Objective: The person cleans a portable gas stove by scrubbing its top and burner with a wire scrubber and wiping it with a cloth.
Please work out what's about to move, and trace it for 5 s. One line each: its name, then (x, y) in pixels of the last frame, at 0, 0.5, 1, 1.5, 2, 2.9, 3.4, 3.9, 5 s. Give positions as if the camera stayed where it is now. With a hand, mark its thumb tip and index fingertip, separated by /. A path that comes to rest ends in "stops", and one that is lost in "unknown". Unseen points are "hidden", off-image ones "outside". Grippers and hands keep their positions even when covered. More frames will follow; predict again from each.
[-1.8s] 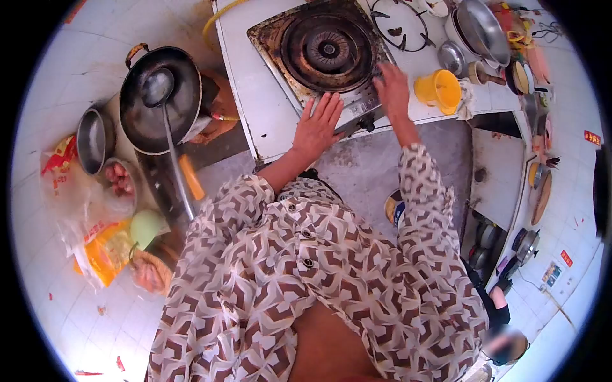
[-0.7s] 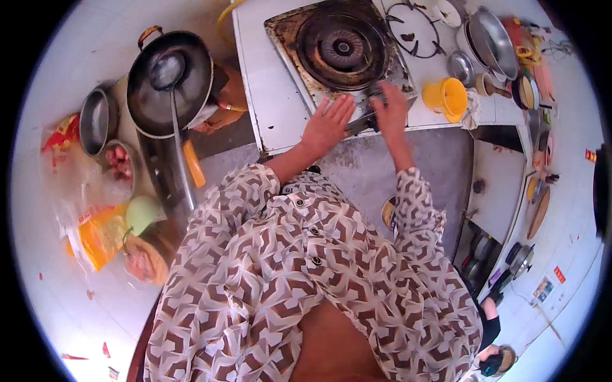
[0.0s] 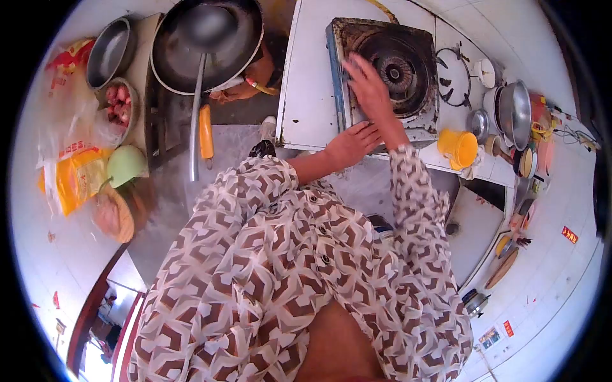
dark wire scrubber: (348, 67) (346, 49) (367, 19) (358, 26) (362, 40) (369, 67) (378, 38) (393, 26) (412, 22)
left hand: (365, 150)/(379, 139) (374, 153)/(386, 142) (380, 153)/(395, 142) (377, 154)/(393, 144) (382, 148)/(401, 137) (377, 144)/(394, 127) (386, 132)/(385, 92) (385, 132)/(385, 91) (379, 147)/(389, 108)
right hand: (353, 83)/(346, 63) (348, 63)/(345, 45) (364, 32)/(362, 15) (356, 35)/(354, 17) (363, 73)/(352, 55) (369, 75)/(366, 55) (378, 49)/(379, 33) (395, 33)/(393, 18) (410, 32)/(410, 19)

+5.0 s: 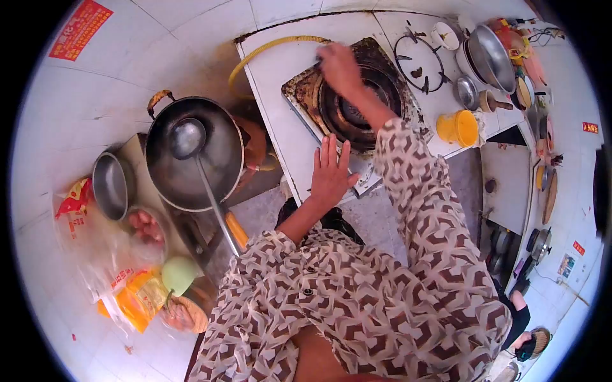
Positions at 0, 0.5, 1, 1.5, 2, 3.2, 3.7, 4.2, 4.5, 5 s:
portable gas stove: (354, 107) (354, 107) (334, 116) (305, 118) (306, 123) (320, 126) stops
dark wire scrubber: (322, 53) (440, 87) (424, 119) (369, 139) (370, 161) (358, 97) (359, 111) (372, 158) (368, 136) (354, 93)
left hand: (357, 175)/(345, 142) (353, 181)/(345, 149) (308, 153)/(279, 150) (253, 134)/(248, 127) (262, 135)/(246, 122) (270, 136)/(255, 122) (271, 139)/(255, 125) (271, 141)/(251, 130) (279, 140)/(260, 126) (283, 139)/(265, 123)
right hand: (326, 63)/(318, 52) (445, 84)/(443, 80) (433, 118)/(427, 113) (374, 137)/(371, 132) (375, 169)/(375, 151) (365, 99)/(360, 87) (370, 115)/(365, 102) (379, 164)/(380, 147) (371, 144)/(373, 124) (357, 103)/(349, 87)

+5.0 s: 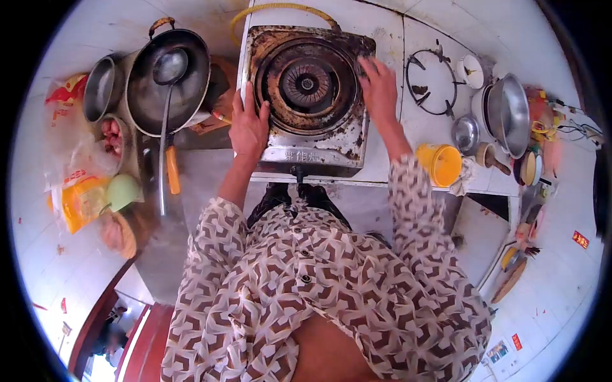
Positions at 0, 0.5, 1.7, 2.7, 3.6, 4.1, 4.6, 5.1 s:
dark wire scrubber: (363, 66) (404, 109) (376, 112) stops
white cloth: (465, 177) (465, 177) (497, 155) (292, 25) (304, 24) (213, 14) (208, 16) (244, 7)
left hand: (267, 104)/(249, 83) (294, 110)/(274, 89) (263, 111)/(243, 95) (238, 104)/(216, 82) (234, 100)/(210, 78) (230, 101)/(205, 78) (228, 98)/(203, 75) (233, 95)/(207, 71)
right hand: (364, 79)/(359, 59) (398, 107)/(412, 100) (503, 160)/(505, 157) (302, 38)/(300, 24) (318, 41)/(314, 24) (209, 37)/(203, 35) (213, 35)/(201, 32) (259, 10)/(249, 3)

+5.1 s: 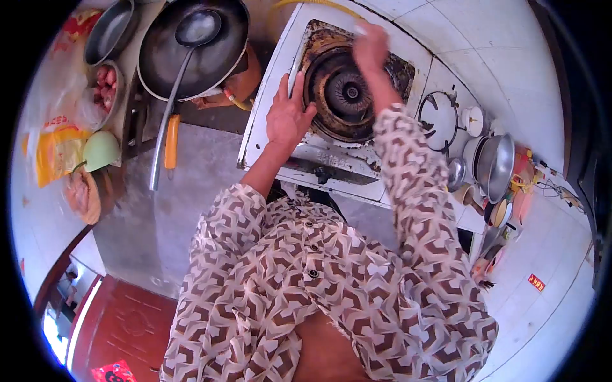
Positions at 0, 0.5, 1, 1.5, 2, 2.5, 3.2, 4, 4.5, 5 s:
dark wire scrubber: (397, 155) (397, 155) (397, 155) (397, 155) (397, 155) (397, 155) (397, 155) (397, 155) (397, 155) (402, 118)
white cloth: (360, 33) (361, 30) (324, 46) (330, 104) (345, 170) (423, 163) (410, 160) (436, 206) (436, 195) (421, 201)
left hand: (311, 106)/(301, 73) (316, 108)/(304, 74) (321, 107)/(298, 72) (312, 107)/(296, 79) (304, 122)/(300, 104) (297, 112)/(290, 96) (296, 110)/(289, 86) (286, 99)/(278, 83) (279, 89)/(281, 70) (305, 102)/(301, 80)
right hand: (359, 36)/(354, 25) (356, 37)/(350, 22) (332, 39)/(325, 26) (329, 69)/(328, 53) (332, 157)/(325, 140) (440, 121)/(439, 101) (384, 119)/(389, 102) (382, 172)/(388, 153) (386, 170)/(406, 157) (397, 125)/(411, 116)

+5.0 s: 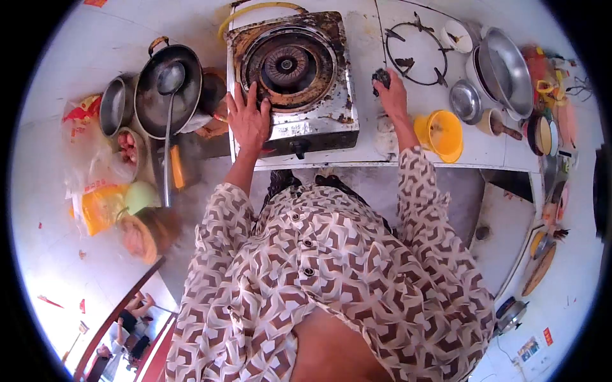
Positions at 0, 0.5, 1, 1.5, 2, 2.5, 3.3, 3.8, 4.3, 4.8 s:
dark wire scrubber: (381, 79) (344, 15) (348, 10) (347, 16) (356, 29) (362, 56) (352, 30) (356, 54) (357, 76) (362, 133)
left hand: (265, 101)/(254, 84) (285, 104)/(276, 83) (293, 108)/(282, 84) (291, 105)/(283, 81) (291, 103)/(282, 81) (288, 103)/(280, 81) (286, 103)/(277, 81) (288, 103)/(279, 81) (284, 102)/(275, 81) (283, 101)/(275, 80)
right hand: (373, 86)/(383, 71) (355, 22)/(345, 5) (357, 18)/(348, 5) (354, 21)/(346, 9) (366, 38)/(354, 19) (372, 64)/(361, 47) (360, 41)/(351, 29) (368, 62)/(357, 49) (369, 80)/(358, 67) (371, 132)/(364, 113)

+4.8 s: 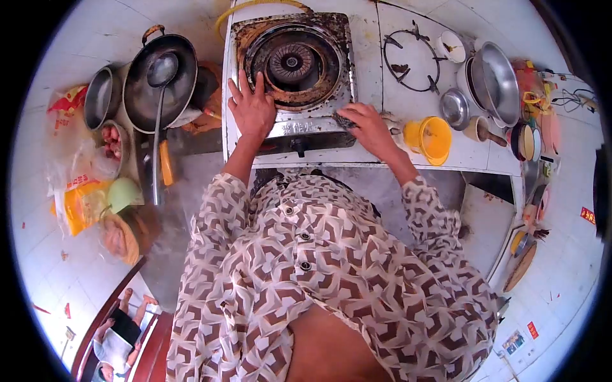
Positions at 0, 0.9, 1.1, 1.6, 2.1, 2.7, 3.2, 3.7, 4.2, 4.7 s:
dark wire scrubber: (344, 119) (341, 100) (365, 80) (359, 101) (361, 91) (360, 104) (329, 94) (332, 95) (330, 89) (339, 89)
right hand: (351, 123)/(345, 105) (346, 109)/(343, 93) (361, 82)/(365, 69) (347, 106)/(354, 96) (347, 93)/(353, 87) (348, 108)/(355, 93) (331, 98)/(331, 82) (328, 99)/(329, 87) (328, 93)/(328, 82) (335, 89)/(335, 80)

